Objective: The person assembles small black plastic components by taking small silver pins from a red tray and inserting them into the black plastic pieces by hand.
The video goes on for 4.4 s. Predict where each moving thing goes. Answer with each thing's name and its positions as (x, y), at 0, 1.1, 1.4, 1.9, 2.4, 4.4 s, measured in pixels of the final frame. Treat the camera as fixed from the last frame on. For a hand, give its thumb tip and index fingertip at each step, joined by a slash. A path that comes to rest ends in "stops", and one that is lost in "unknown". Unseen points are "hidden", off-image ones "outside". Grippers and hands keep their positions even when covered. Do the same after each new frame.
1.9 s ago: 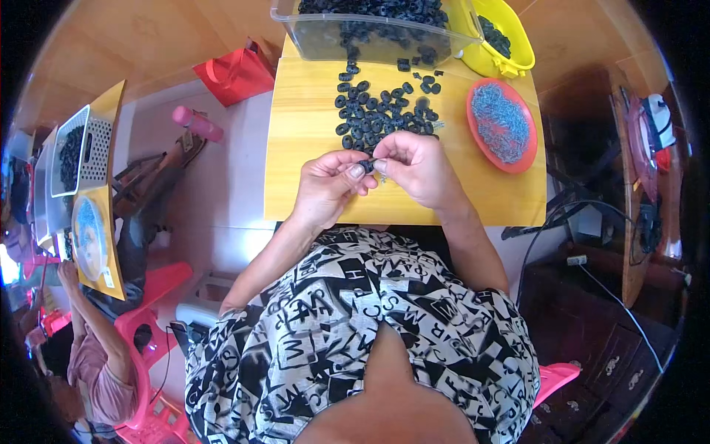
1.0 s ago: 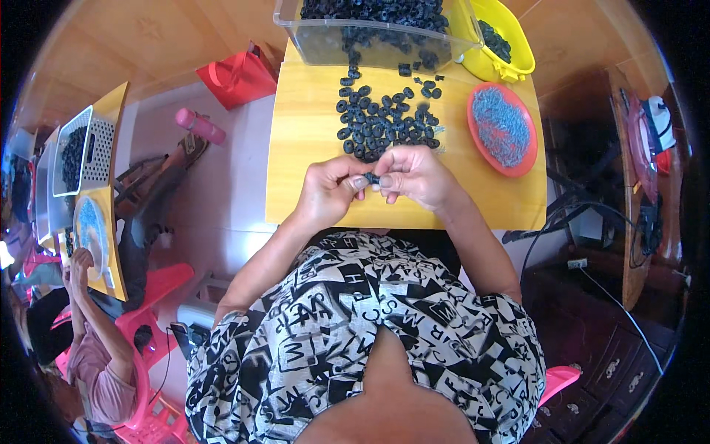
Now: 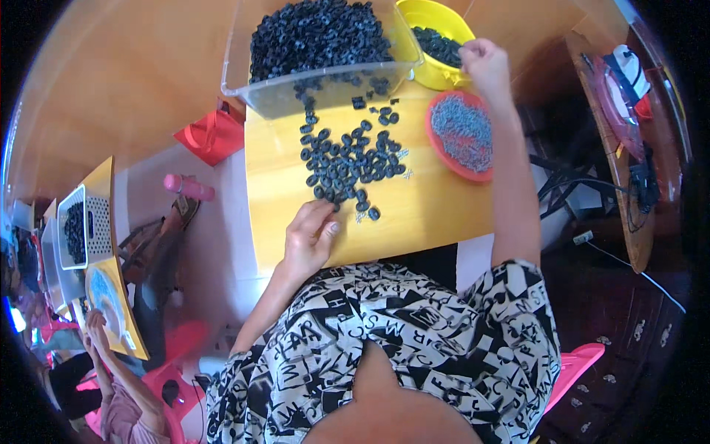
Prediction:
left hand: (335, 223)/(332, 210) (309, 193)/(307, 174) (308, 196)/(310, 183) (323, 194)/(324, 185) (329, 199)/(327, 189) (302, 38)/(277, 47)
right hand: (459, 46)/(460, 45) (466, 142)/(463, 133) (465, 140)/(466, 133) (462, 145)/(462, 138) (456, 134)/(459, 121) (312, 34)/(336, 28)

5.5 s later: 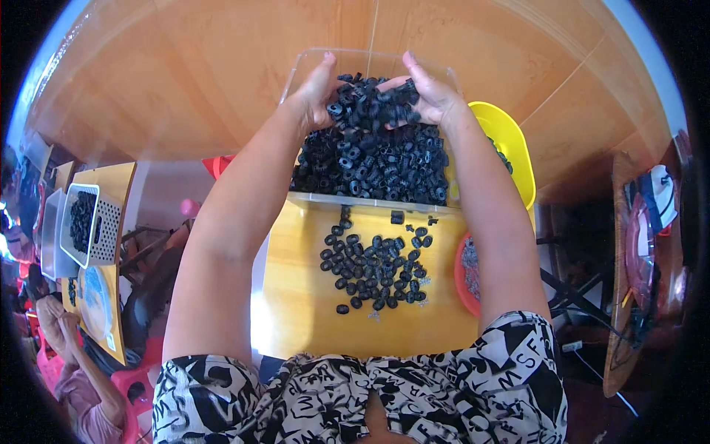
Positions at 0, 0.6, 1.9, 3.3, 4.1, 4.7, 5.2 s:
handful of black plastic pieces: (372, 104) (370, 112) (375, 109) (377, 246) (375, 259) (368, 256) (375, 252)
left hand: (330, 55)/(367, 90) (361, 94)/(345, 112) (360, 73)/(364, 81) (373, 236)/(377, 230) (318, 225)/(367, 234) (293, 234)/(311, 219) (360, 278)/(363, 247)
right hand: (404, 53)/(375, 91) (375, 96)/(389, 105) (390, 76)/(375, 78) (397, 232)/(385, 226) (422, 236)/(397, 237) (377, 302)/(376, 284) (384, 294)/(390, 272)

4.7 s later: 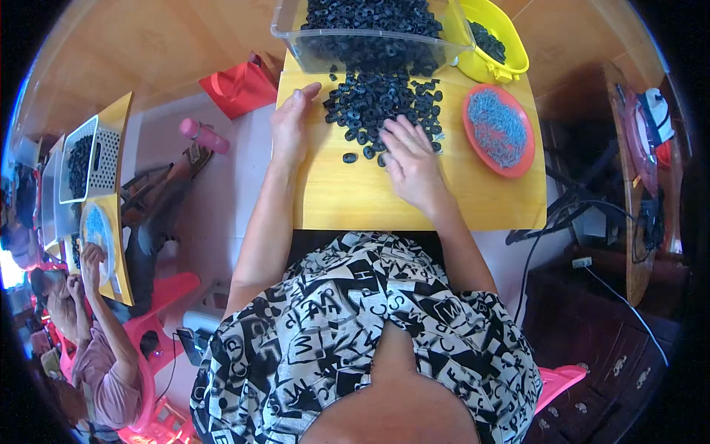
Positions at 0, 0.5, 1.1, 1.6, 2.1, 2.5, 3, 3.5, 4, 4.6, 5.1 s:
left hand: (300, 92)/(316, 85) (371, 137)/(370, 107) (366, 145)/(376, 124) (354, 131)/(358, 108) (382, 209)/(400, 196) (467, 408)/(486, 383) (458, 440)/(501, 419) outside (449, 438)/(466, 408) (446, 363)/(445, 328) (137, 170)/(128, 175)
right hand: (391, 155)/(388, 135) (397, 151)/(400, 126) (402, 171)/(401, 151) (404, 167)/(403, 150) (415, 164)/(415, 150) (412, 173)/(413, 162) (404, 174)/(406, 168) (414, 168)/(414, 155) (650, 283)/(655, 221) (580, 141)/(587, 92) (481, 143)/(480, 135)

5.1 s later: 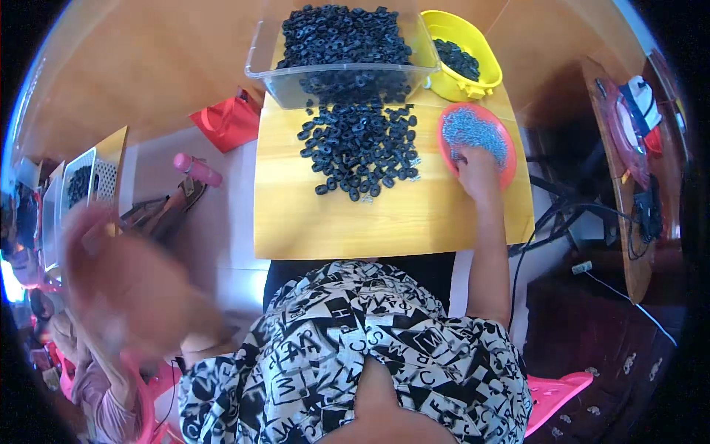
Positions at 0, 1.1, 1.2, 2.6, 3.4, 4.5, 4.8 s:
black oval plastic piece: hidden (306, 162) (308, 163) (333, 188) (348, 212) (336, 194) (340, 194)
left hand: (126, 208)/(119, 212) (303, 163)/(307, 161) (303, 164)/(306, 162) (330, 196)/(330, 180) (343, 217)/(345, 203) (333, 197)/(336, 185) (336, 199)/(337, 186)
right hand: (462, 163)/(461, 155) (471, 155)/(473, 152) (471, 154)/(473, 151) (398, 193)/(399, 190) (383, 200)/(386, 197) (361, 188)/(358, 183) (350, 193)/(347, 190)

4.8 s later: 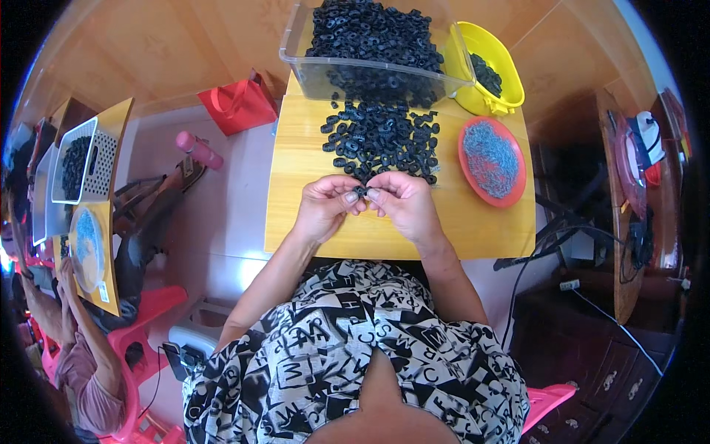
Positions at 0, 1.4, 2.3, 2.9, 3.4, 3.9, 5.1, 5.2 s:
black oval plastic piece: hidden hidden hidden (336, 161) (334, 174) (332, 173) (359, 187) (359, 187)
left hand: (355, 196)/(357, 184) (360, 205)/(366, 201) (348, 184)/(347, 176) (339, 166)/(342, 161) (337, 178)/(337, 167) (335, 177)/(333, 165) (357, 195)/(360, 181) (358, 195)/(362, 181)
right hand: (370, 192)/(367, 189) (367, 202)/(370, 203) (476, 129)/(472, 129) (441, 185)/(443, 179) (413, 163)/(414, 155) (476, 170)/(475, 161) (472, 169)/(469, 164) (460, 173)/(457, 168)

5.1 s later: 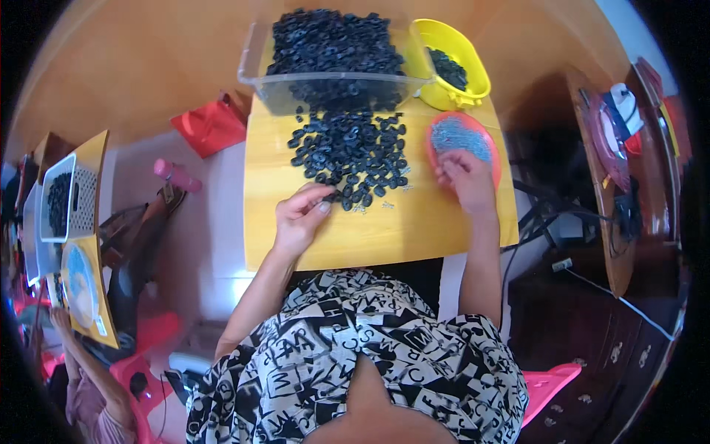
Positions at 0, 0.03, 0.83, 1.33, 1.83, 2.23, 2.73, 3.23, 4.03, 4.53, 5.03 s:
black oval plastic piece: (331, 198) (331, 198) (344, 216) (347, 219) (344, 213) (334, 204) (333, 203) (333, 201) (337, 203) (339, 206) (345, 210)
small black plastic insert: hidden hidden hidden hidden hidden hidden hidden (344, 193) (344, 203) (343, 206) (349, 209)
small silver pin: (442, 163) (430, 166) (344, 211) (351, 217) hidden hidden hidden hidden hidden hidden hidden
left hand: (330, 205)/(331, 191) (330, 206)/(332, 191) (341, 220)/(346, 212) (342, 221)/(349, 215) (342, 219)/(344, 210) (331, 209)/(333, 198) (329, 207)/(333, 195) (327, 206)/(331, 195) (334, 207)/(336, 197) (337, 208)/(340, 202) (345, 210)/(348, 206)
right hand: (443, 165)/(440, 161) (431, 171)/(427, 166) (346, 209)/(348, 207) (350, 216)/(354, 219) (361, 202)/(359, 210) (375, 171)/(373, 163) (366, 171)/(361, 164) (347, 194)/(347, 187) (345, 201)/(345, 197) (346, 205)/(347, 204) (353, 214)/(354, 209)

